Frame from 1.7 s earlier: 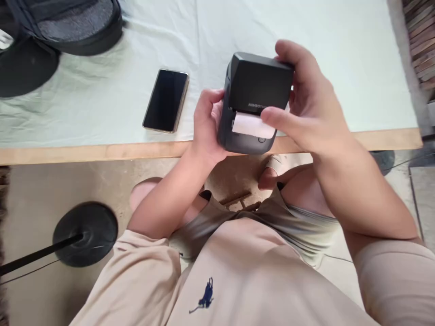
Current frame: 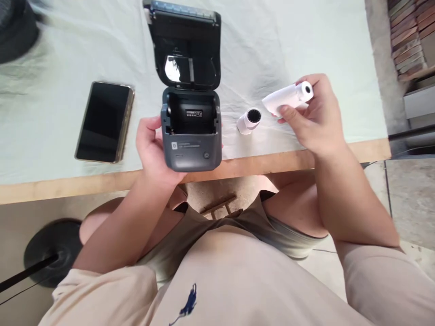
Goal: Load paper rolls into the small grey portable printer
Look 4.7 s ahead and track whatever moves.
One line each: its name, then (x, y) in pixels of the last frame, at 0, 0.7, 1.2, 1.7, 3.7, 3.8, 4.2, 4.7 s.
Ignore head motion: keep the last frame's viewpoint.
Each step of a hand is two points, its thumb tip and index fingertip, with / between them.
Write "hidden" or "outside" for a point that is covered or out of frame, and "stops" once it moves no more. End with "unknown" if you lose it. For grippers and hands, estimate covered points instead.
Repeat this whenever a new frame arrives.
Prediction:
small grey portable printer: (191, 113) (190, 115) (187, 121) (193, 121) (203, 118) (208, 119) (205, 139) (202, 137)
white paper roll with narrow core: (289, 98) (284, 110) stops
white paper roll with wide black core: (249, 120) (248, 121) hidden hidden (205, 143) (208, 143) (206, 163) (205, 161)
left hand: (164, 112)/(192, 99) (166, 115)/(198, 103) (162, 121)/(187, 120) (168, 122)/(184, 126) (198, 147)/(190, 118) (203, 153)/(191, 119) (187, 145)/(193, 118) (177, 127)/(185, 131)
right hand: (273, 111)/(290, 95) (239, 130)/(240, 104) unknown

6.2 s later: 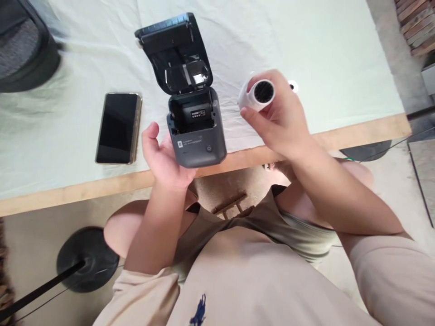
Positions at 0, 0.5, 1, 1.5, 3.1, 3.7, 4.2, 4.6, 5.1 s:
small grey portable printer: (193, 110) (194, 108) (195, 109) (199, 110) (197, 116) (202, 132) (207, 131) (207, 108) (212, 113)
white paper roll with narrow core: (292, 87) (292, 87) (291, 83) hidden (190, 143) (200, 160) (210, 155) (206, 127) (276, 64)
white paper roll with wide black core: (257, 94) (242, 112) stops
left hand: (157, 118)/(183, 115) (158, 115)/(181, 116) (150, 111)/(185, 116) (157, 111)/(189, 115) (203, 146)/(191, 112) (161, 111)/(192, 122) (179, 121)/(190, 127) (166, 115)/(202, 110) (162, 110)/(205, 112)
right hand: (244, 108)/(241, 93) (266, 97)/(289, 63) (288, 81)/(293, 56) (260, 99)/outside (214, 74)/(198, 33) (209, 139)/(192, 120) (211, 142)/(192, 99) (220, 115)/(220, 113) (255, 90)/(249, 65)

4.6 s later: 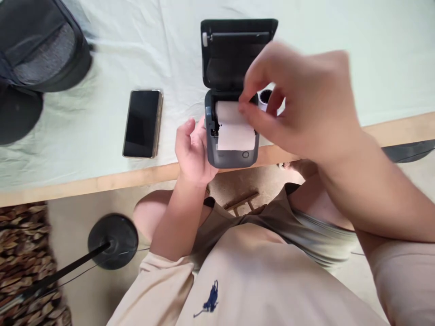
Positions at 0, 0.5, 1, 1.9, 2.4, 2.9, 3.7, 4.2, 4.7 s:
small grey portable printer: (230, 101) (234, 106) (233, 107) (233, 105) (230, 99) (235, 109) (231, 124) (236, 114) (246, 106)
white paper roll with narrow core: (234, 120) (332, 43) (319, 68) (315, 73) (313, 77) stops
white paper roll with wide black core: (266, 100) (266, 100) (266, 100) (304, 54) (237, 127) (236, 131) (233, 148) (236, 127) (243, 132)
left hand: (190, 108)/(224, 104) (186, 103)/(226, 105) (178, 99)/(224, 105) (189, 105)/(221, 115) (195, 104)/(223, 120) (237, 137)/(218, 104) (198, 117)/(208, 123) (190, 111)/(224, 113) (193, 105)/(234, 103)
right hand: (245, 108)/(246, 105) (290, 79)/(285, 51) (292, 90)/(310, 70) (284, 89)/(298, 24) (233, 129)/(232, 132) (276, 73)/(266, 17) (243, 122)/(230, 92) (268, 74)/(280, 75) (248, 132)/(237, 115)

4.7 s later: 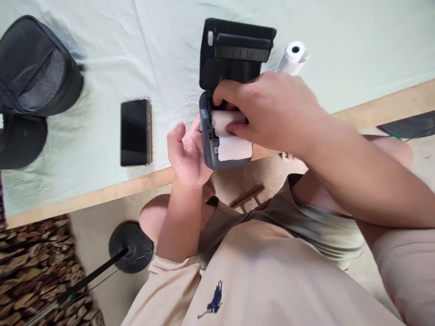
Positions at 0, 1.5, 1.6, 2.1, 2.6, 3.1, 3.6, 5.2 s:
small grey portable printer: (228, 101) (215, 104) (218, 104) (208, 102) (215, 105) (216, 125) (216, 125) (213, 105)
white paper roll with narrow core: (292, 59) (314, 11) (270, 52) (209, 123) (223, 129) (226, 145) (223, 145) (313, 33)
white paper roll with wide black core: (230, 129) (251, 96) stops
left hand: (173, 109)/(216, 100) (169, 107)/(209, 112) (183, 109)/(209, 115) (194, 115)/(207, 115) (223, 140)/(201, 102) (182, 126)/(192, 103) (191, 120)/(194, 118) (172, 118)/(191, 105)
right hand: (236, 128)/(222, 112) (298, 44)/outside (267, 84)/outside (216, 130)/(223, 140) (235, 64)/(222, 9) (222, 124)/(207, 110) (221, 122)/(214, 110) (278, 71)/(294, 41)

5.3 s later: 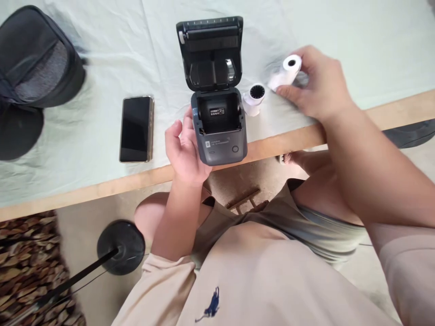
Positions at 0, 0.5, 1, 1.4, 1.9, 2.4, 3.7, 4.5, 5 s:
small grey portable printer: (217, 104) (216, 106) (218, 105) (219, 102) (218, 104) (217, 107) (220, 125) (218, 126) (220, 116)
white paper roll with narrow core: (285, 72) (297, 72) stops
white paper roll with wide black core: (254, 99) (252, 96) (269, 75) (228, 114) (223, 124) (223, 126) (226, 147) (220, 149) (222, 129)
left hand: (175, 116)/(198, 106) (175, 115)/(199, 109) (177, 115)/(195, 106) (206, 121)/(203, 106) (220, 132)/(202, 105) (218, 138)/(192, 96) (186, 118)/(197, 91) (196, 117)/(187, 92) (188, 118)/(195, 93)
right hand: (271, 90)/(288, 64) (245, 109)/(238, 83) (222, 122)/(216, 86) (239, 114)/(226, 116) (238, 100)/(238, 98) (225, 114)/(222, 24) (218, 126)/(215, 87) (233, 138)/(212, 88) (232, 104)/(249, 80)

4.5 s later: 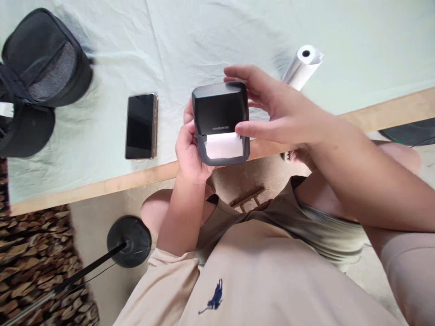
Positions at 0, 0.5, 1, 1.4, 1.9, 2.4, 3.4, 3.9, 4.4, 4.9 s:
small grey portable printer: (221, 121) (223, 111) (230, 100) (227, 118) (225, 105) (222, 101) (209, 100) (207, 97) (211, 97) (204, 98)
white paper roll with narrow core: (302, 67) (302, 67) (302, 67) (302, 67) (302, 67) (302, 67) (302, 67) (275, 69) (236, 71) (214, 108)
white paper roll with wide black core: (224, 146) (225, 124) (234, 125) (252, 74) (312, 107) (266, 87) stops
left hand: (199, 112)/(190, 88) (191, 114)/(197, 88) (192, 112)/(206, 90) (207, 117)/(207, 96) (203, 114)/(204, 96) (200, 115)/(201, 99) (183, 116)/(192, 96) (188, 113)/(192, 95) (197, 115)/(191, 93) (189, 116)/(187, 98)
right hand: (236, 133)/(215, 81) (235, 97)/(254, 71) (235, 126)/(229, 111) (257, 88)/(252, 57) (290, 121)/(301, 103) (264, 109)/(253, 82) (260, 101)/(258, 73) unknown

